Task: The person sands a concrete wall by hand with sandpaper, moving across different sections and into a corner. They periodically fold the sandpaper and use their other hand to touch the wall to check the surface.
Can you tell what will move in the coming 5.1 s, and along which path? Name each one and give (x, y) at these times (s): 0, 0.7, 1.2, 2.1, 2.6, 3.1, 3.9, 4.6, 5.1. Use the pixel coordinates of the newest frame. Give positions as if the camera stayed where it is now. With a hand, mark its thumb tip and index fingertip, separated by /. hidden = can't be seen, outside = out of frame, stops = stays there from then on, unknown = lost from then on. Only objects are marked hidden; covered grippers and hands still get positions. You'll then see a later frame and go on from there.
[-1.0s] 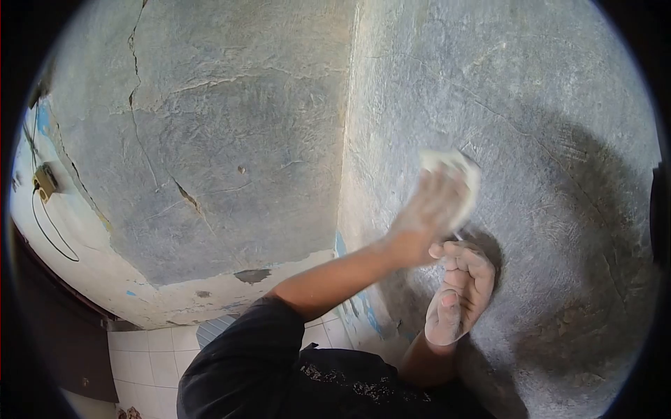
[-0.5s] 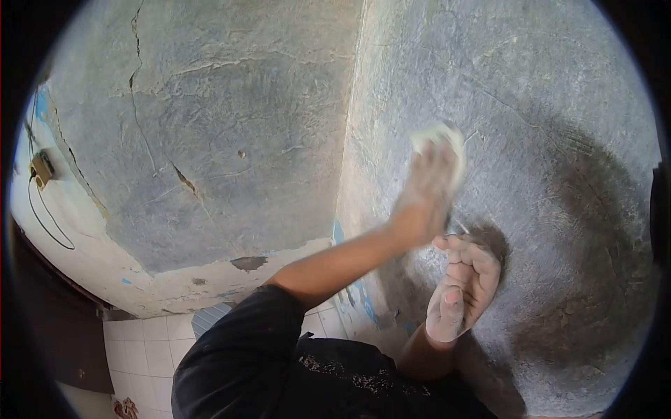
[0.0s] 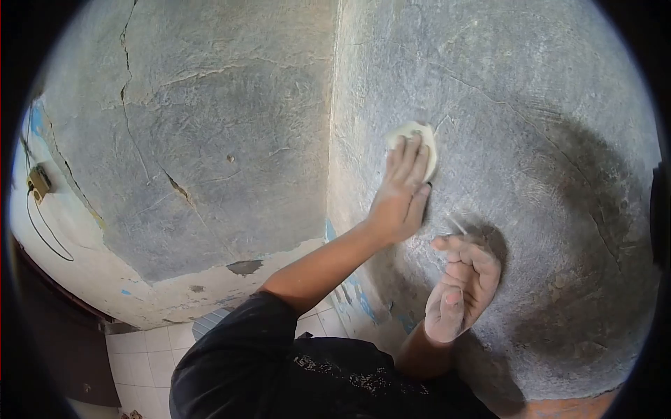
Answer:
folded off-white sandpaper: (413, 150) (452, 206) (432, 196) (454, 224) (451, 232) (477, 293) (442, 294) (487, 320) (490, 331)
left hand: (435, 202)/(444, 161) (444, 238)/(456, 198) (436, 231)/(448, 198) (455, 258)/(456, 219) (463, 274)/(466, 237) (476, 320)/(480, 283) (468, 331)/(466, 296) (482, 349)/(487, 315) (472, 353)/(485, 327)
right hand: (450, 294)/(469, 242) (469, 316)/(480, 260) (474, 320)/(491, 273) (496, 359)/(509, 312) (506, 374)/(525, 332) (510, 405)/(529, 369) (509, 413)/(524, 375) (515, 411)/(532, 375) (516, 415)/(528, 379)

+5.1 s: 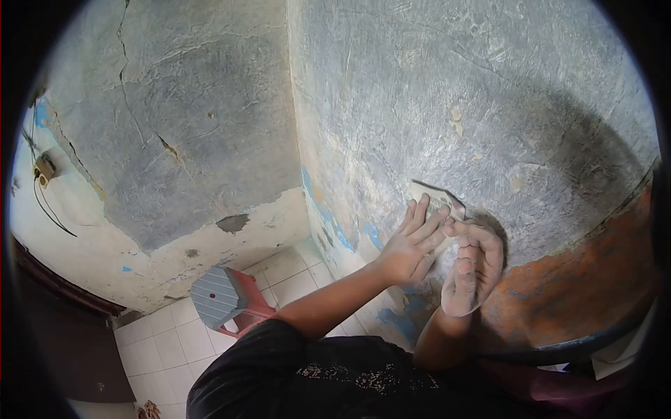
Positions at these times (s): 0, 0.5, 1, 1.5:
folded off-white sandpaper: (436, 208) (420, 179) (416, 158) (458, 121)
left hand: (424, 234)/(429, 204) (430, 222)/(433, 185) (427, 206)/(430, 184) (429, 226)/(409, 173)
right hand: (468, 264)/(470, 223) (426, 225)/(438, 187) (412, 218)/(401, 178) (507, 169)/(479, 149)

